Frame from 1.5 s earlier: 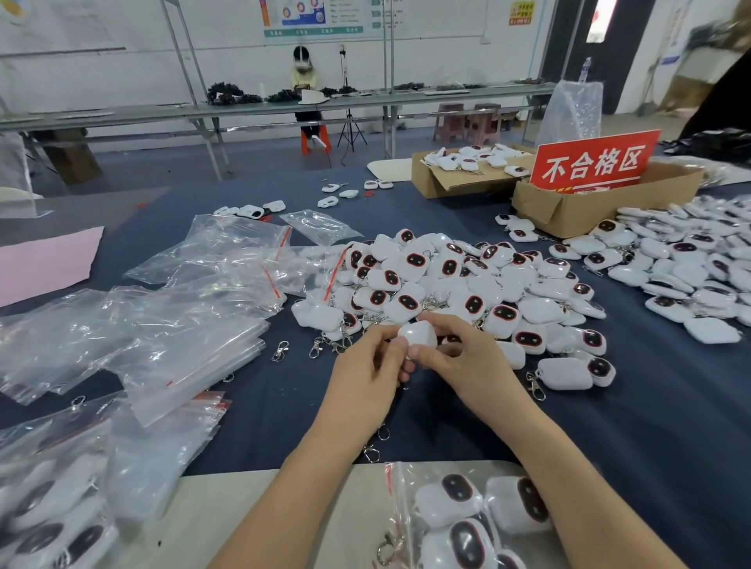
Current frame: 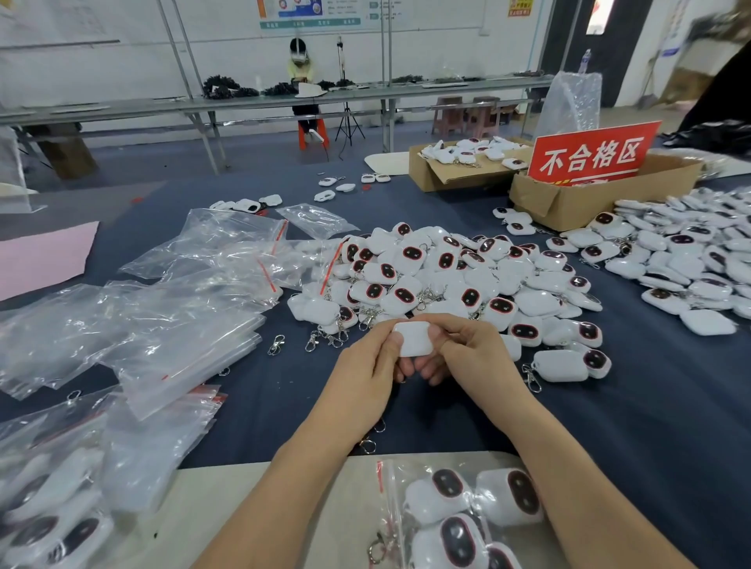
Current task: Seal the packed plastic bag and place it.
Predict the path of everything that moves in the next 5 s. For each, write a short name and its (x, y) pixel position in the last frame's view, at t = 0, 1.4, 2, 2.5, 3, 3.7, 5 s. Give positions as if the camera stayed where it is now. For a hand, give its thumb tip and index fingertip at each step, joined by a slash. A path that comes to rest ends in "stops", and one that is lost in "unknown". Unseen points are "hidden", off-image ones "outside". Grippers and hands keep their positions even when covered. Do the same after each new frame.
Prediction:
clear zip bag of white keychains: (464, 519) (464, 519) (464, 519) (464, 519) (483, 525) (446, 417) (391, 481)
white keychain with dark oval face: (413, 339) (404, 335) (408, 343) (337, 450) (386, 521) (384, 430) hidden
left hand: (394, 333)/(415, 341) (392, 337)/(402, 311) (391, 350)/(398, 331) (317, 444)/(324, 431) (363, 510)/(371, 503) (408, 439)/(409, 401) (356, 449)/(353, 379)
right hand: (431, 329)/(409, 323) (422, 345)/(418, 303) (422, 334)/(416, 328) (397, 380)/(384, 381) (380, 468)/(377, 474) (408, 317)/(406, 328) (422, 470)/(384, 409)

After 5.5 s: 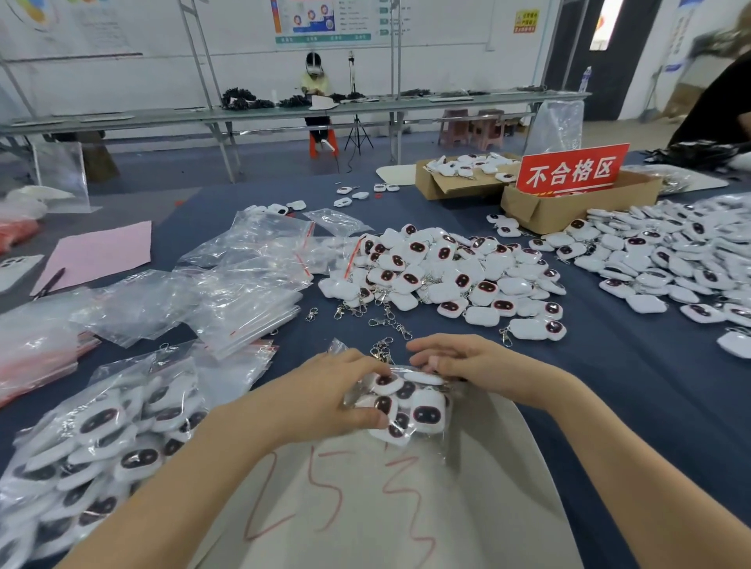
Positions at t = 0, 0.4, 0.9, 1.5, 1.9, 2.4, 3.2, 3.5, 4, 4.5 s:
white keychain with dark oval face: hidden hidden hidden (390, 279) (399, 293) (398, 306) (402, 302) (401, 301) (401, 297) (407, 299)
left hand: (388, 416)/(396, 371) (388, 372)/(386, 351) (395, 304)/(384, 278) (378, 275)/(385, 267) (388, 290)/(390, 276) (396, 296)/(399, 303) (400, 310)/(407, 297) (400, 308)/(406, 296) (392, 307)/(405, 297) (400, 298)/(403, 279)
right hand: (430, 363)/(408, 350) (438, 323)/(418, 317) (424, 312)/(420, 292) (399, 291)/(394, 276) (406, 293)/(398, 293) (405, 303)/(405, 279) (412, 294)/(413, 271) (414, 294)/(413, 271) (409, 295)/(406, 283) (418, 290)/(412, 276)

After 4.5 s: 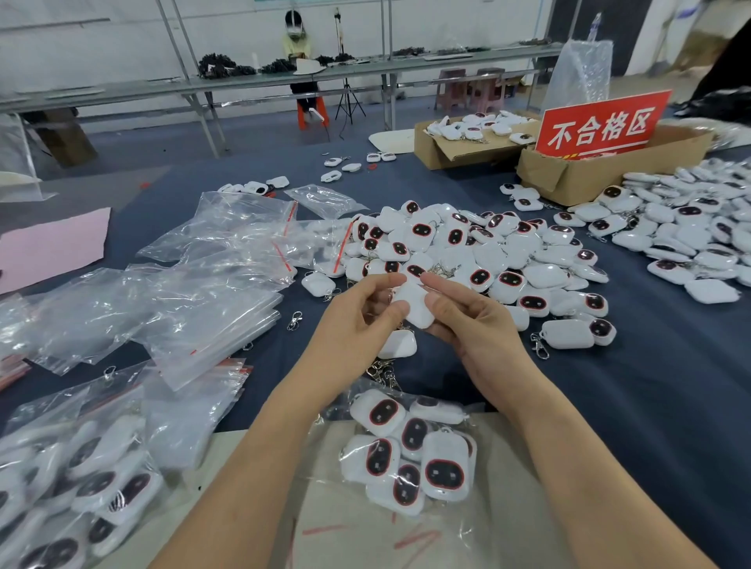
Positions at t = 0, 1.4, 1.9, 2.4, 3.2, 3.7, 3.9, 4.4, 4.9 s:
white keychain with dark oval face: (414, 302) (343, 436) (323, 441) stops
white keychain with dark oval face: (398, 344) (398, 344) (398, 344) (411, 337) (393, 308) (398, 307) (401, 307) (402, 306) (406, 302)
left hand: (405, 301)/(408, 276) (292, 417)/(304, 441) (276, 348)/(293, 332) (427, 339)/(411, 306) (401, 291)/(399, 276) (393, 286)/(396, 285) (395, 293)/(401, 285) (397, 291)/(404, 285) (408, 312)/(410, 284)
right hand: (428, 291)/(419, 271) (312, 361)/(300, 370) (397, 318)/(400, 289) (430, 315)/(406, 307) (414, 293)/(407, 272) (415, 294)/(401, 281) (416, 291)/(402, 281) (413, 294)/(403, 284) (417, 292)/(409, 283)

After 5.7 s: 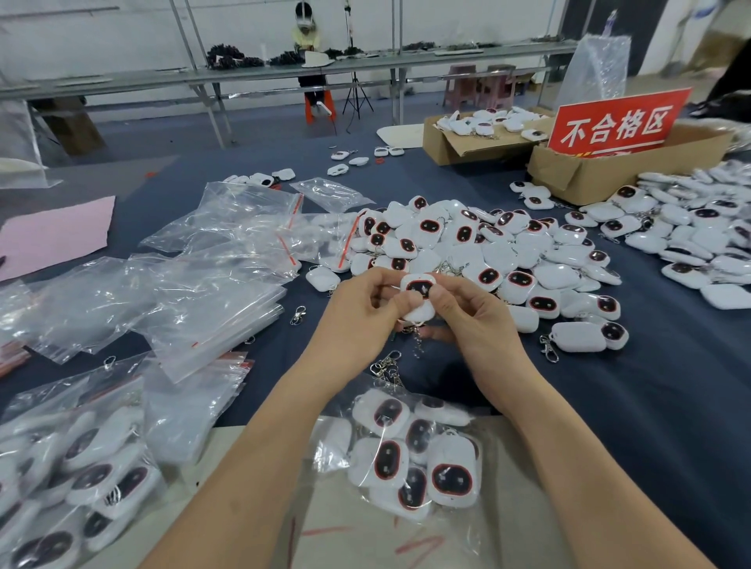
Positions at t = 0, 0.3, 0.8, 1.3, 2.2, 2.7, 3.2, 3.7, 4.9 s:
white keychain with dark oval face: (418, 298) (425, 299) (414, 284) (289, 335) (342, 406) hidden hidden hidden hidden
white keychain with dark oval face: hidden hidden hidden hidden hidden (404, 310) (409, 304) (419, 307) (423, 302)
left hand: (417, 295)/(418, 284) (423, 300)/(418, 294) (430, 304)/(421, 277) (306, 346)/(291, 324) (293, 393)/(318, 374) (277, 331)/(309, 314) (406, 299)/(410, 286) (414, 295)/(413, 305) (433, 305)/(426, 294)
right hand: (432, 288)/(423, 281) (438, 290)/(430, 302) (441, 276)/(417, 258) (351, 321)/(328, 316) (326, 341)/(307, 330) (395, 323)/(411, 288) (420, 289)/(414, 290) (431, 299)/(424, 288) (433, 293)/(421, 299)

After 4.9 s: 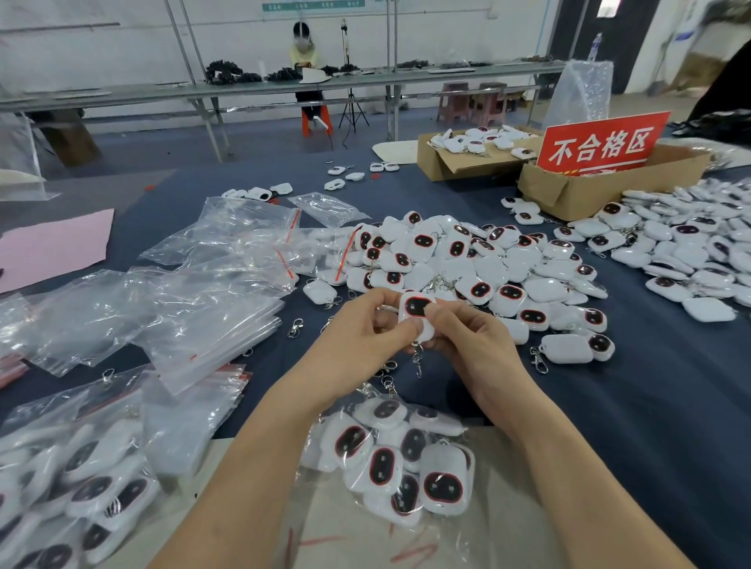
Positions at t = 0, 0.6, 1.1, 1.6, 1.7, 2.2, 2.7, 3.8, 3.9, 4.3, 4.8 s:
clear zip bag of white keychains: (393, 458) (393, 458) (393, 458) (393, 458) (393, 458) (393, 458) (382, 458) (375, 434) (333, 439) (364, 471) (318, 523)
white keychain with dark oval face: (417, 316) (422, 307) (421, 304) (414, 312) (415, 303) (280, 356) (328, 394) (308, 349) hidden hidden hidden
left hand: (426, 319)/(420, 308) (423, 319)/(426, 284) (415, 316)/(427, 296) (411, 296)/(408, 301) (416, 290)/(412, 285) (258, 364)/(285, 345) (300, 399)/(316, 381) (304, 351)/(299, 318) (295, 336)/(291, 277) (295, 333)/(303, 295) (279, 279)/(287, 300)
right hand: (427, 307)/(415, 312) (434, 303)/(417, 278) (430, 308)/(407, 282) (423, 298)/(398, 285) (427, 288)/(403, 275) (352, 331)/(335, 327) (327, 355)/(339, 376) (409, 270)/(392, 270) (423, 270)/(407, 270) (415, 290)/(402, 287) (448, 248)/(428, 252)

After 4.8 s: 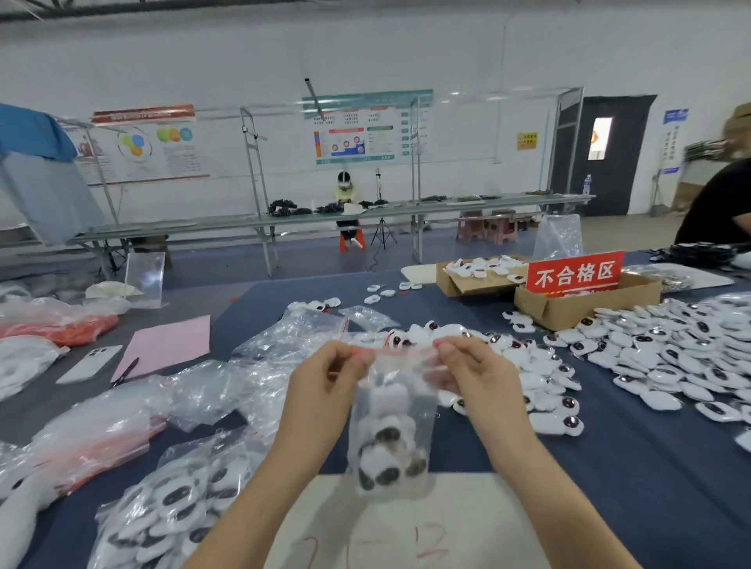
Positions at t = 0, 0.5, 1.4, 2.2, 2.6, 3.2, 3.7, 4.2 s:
clear zip bag of white keychains: (393, 422) (395, 439) (382, 417) (380, 420) (380, 422) (376, 420) (375, 419) (372, 415)
left hand: (366, 352)/(369, 361) (364, 385)/(371, 383) (354, 375)/(363, 372) (357, 375)/(366, 374) (362, 376)/(369, 376) (364, 378)/(366, 382) (365, 376)/(366, 381) (370, 374)/(369, 378)
right hand: (442, 339)/(433, 341) (407, 383)/(405, 378) (378, 372)/(378, 374) (372, 375)/(370, 378) (366, 375)/(364, 374) (382, 377)/(379, 371) (383, 376)/(380, 374) (372, 374)/(380, 372)

